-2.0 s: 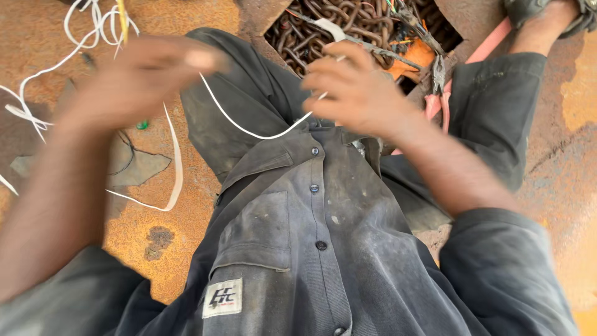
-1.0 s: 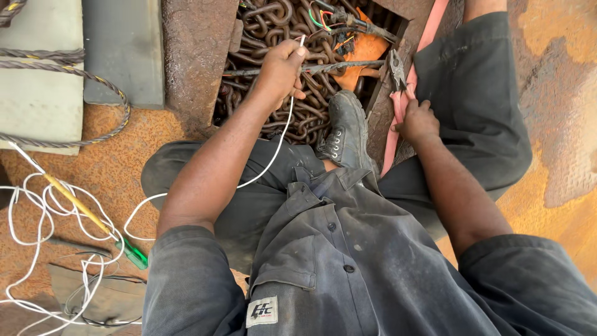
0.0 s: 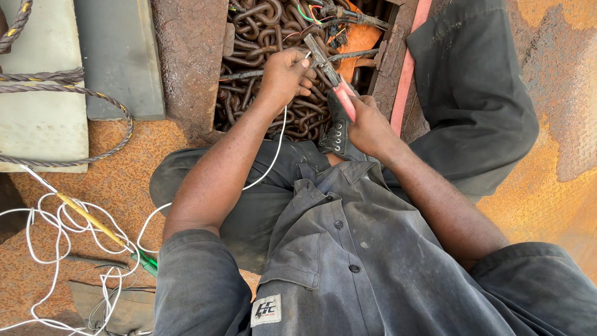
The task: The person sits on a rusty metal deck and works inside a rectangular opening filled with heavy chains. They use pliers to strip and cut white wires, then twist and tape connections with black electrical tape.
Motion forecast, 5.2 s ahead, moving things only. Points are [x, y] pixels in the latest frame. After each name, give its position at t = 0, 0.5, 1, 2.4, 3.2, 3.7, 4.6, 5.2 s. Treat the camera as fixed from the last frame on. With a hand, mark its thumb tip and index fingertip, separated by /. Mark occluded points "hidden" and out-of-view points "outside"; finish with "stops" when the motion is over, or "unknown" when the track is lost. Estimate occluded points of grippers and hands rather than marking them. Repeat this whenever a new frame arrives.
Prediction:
long white wire: [274, 162] [268, 162] [271, 163] [274, 154] [171, 232] [250, 136] [246, 140] [244, 143]
pink-handled pliers: [338, 84] [329, 84] [335, 81] hidden [406, 84] stops
left hand: [308, 61]/[313, 64] [308, 62]/[306, 66] [307, 60]/[311, 70] [293, 54]/[298, 54] [246, 51]/[255, 53] [225, 31]/[221, 24] [225, 39]/[224, 45] [214, 35]/[219, 33]
right hand: [354, 124]/[346, 93] [346, 118]/[345, 103] [354, 108]/[350, 93] [317, 5]/[311, 2] [235, 15]/outside unknown

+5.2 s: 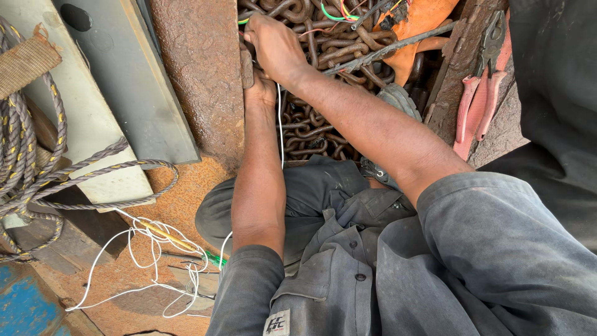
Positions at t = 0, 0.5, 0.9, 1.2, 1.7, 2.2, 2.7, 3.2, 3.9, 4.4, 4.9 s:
long white wire: [282, 151] [281, 152] [283, 151] [284, 149] [285, 151] [285, 149] [287, 152] [285, 153] [290, 151] [289, 137] [290, 131]
cable with red and green wire ends: [244, 19] [247, 23] hidden hidden hidden [249, 27] [250, 33] [252, 27] [255, 18] [264, 21] [265, 24]
left hand: [239, 41]/[246, 33] [241, 37]/[245, 35] [242, 43]/[249, 44] [248, 39]/[252, 37] [249, 40]/[252, 40] [251, 37]/[251, 34] [243, 45]/[253, 45] [247, 46]/[254, 41] [264, 38]/[267, 23] [264, 27]/[272, 20] [261, 24]/[272, 17]
right hand: [246, 33]/[251, 35] [247, 24]/[247, 1] unknown

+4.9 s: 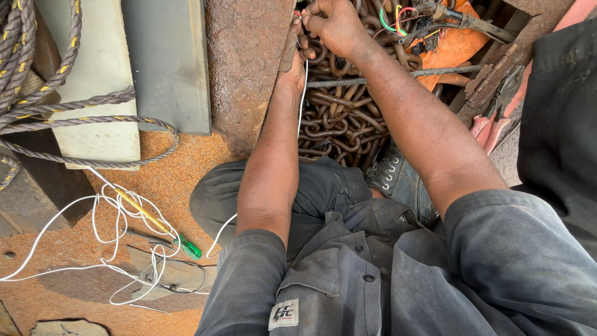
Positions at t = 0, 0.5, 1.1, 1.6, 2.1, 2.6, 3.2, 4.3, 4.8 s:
long white wire: [299, 126] [301, 119] [304, 108] [307, 98] [229, 228] stops
left hand: [298, 10]/[308, 7] [299, 10]/[311, 15] [298, 10]/[312, 12] [294, 16]/[307, 12] [298, 15]/[314, 24] [298, 13]/[314, 13] [299, 10]/[315, 22] [299, 15]/[314, 18] [300, 12]/[320, 21]
right hand: [296, 11]/[298, 18] [302, 10]/[301, 20] [307, 13]/[306, 10] [301, 13]/[299, 21] [302, 19]/[305, 6] [307, 12]/[299, 22] [307, 18]/[311, 14] [308, 9]/[301, 20] [302, 6]/[300, 19]

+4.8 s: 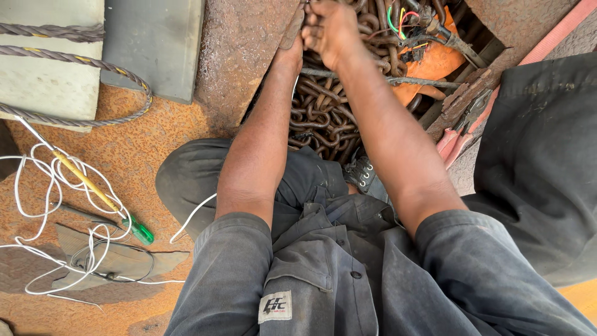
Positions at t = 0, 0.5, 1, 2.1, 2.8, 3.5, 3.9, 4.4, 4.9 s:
long white wire: [193, 213] [243, 157] [287, 108] [285, 116] [284, 118] [279, 103] [170, 187] [277, 120] hidden
pink-handled pliers: [461, 135] [453, 138] [445, 135] [354, 33] [352, 25] [409, 73] [472, 108] [471, 108] [501, 218]
cable with red and green wire ends: hidden hidden hidden outside [295, 1] outside outside outside hidden
right hand: outside/[303, 1] [420, 156]/[457, 148] [418, 142]/[448, 140] [384, 61]/[389, 44] [386, 44]/[392, 23] [418, 111]/[411, 105] [453, 129]/[471, 128] [435, 126]/[478, 119] [427, 276]/[425, 259]

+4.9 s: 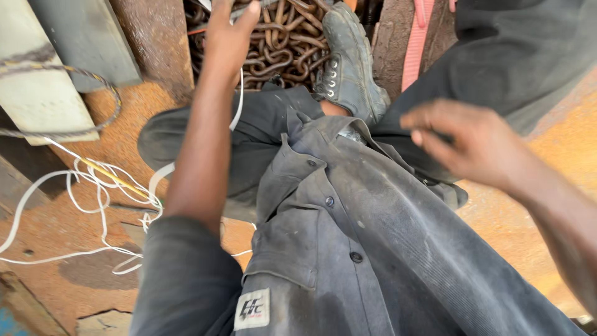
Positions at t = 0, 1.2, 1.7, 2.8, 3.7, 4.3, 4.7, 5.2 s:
small roll of black electrical tape: hidden hidden hidden hidden hidden [74, 144] [129, 129] [120, 136]
gray metal plate: [89, 42] [89, 42] [89, 42] [89, 42] [89, 42] [89, 42] [89, 42] outside
right hand: [418, 140]/[408, 123] [413, 138]/[414, 128] [422, 162]/[422, 147] [304, 161]/[292, 137] [314, 174]/[309, 164] [315, 145]/[310, 130] [316, 122]/[313, 107] [318, 120]/[315, 104]

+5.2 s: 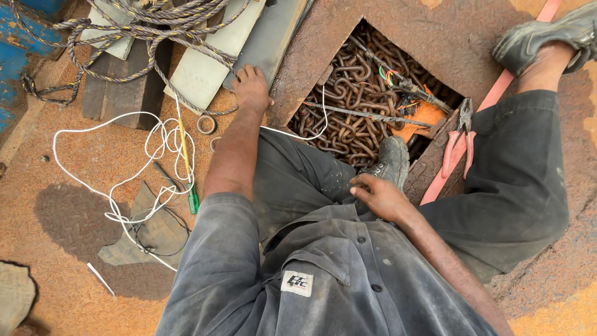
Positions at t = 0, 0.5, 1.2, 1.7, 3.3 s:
gray metal plate: [269, 42] [263, 46] [258, 70] stops
left hand: [268, 96]/[255, 67] [252, 88]/[248, 78] [220, 89]/[210, 84] [222, 123]/[200, 115] [305, 221]/[306, 215]
right hand: [352, 190]/[352, 182] [347, 189]/[349, 180] [354, 185]/[354, 176] [357, 185]/[357, 176] [344, 166]/[339, 162]

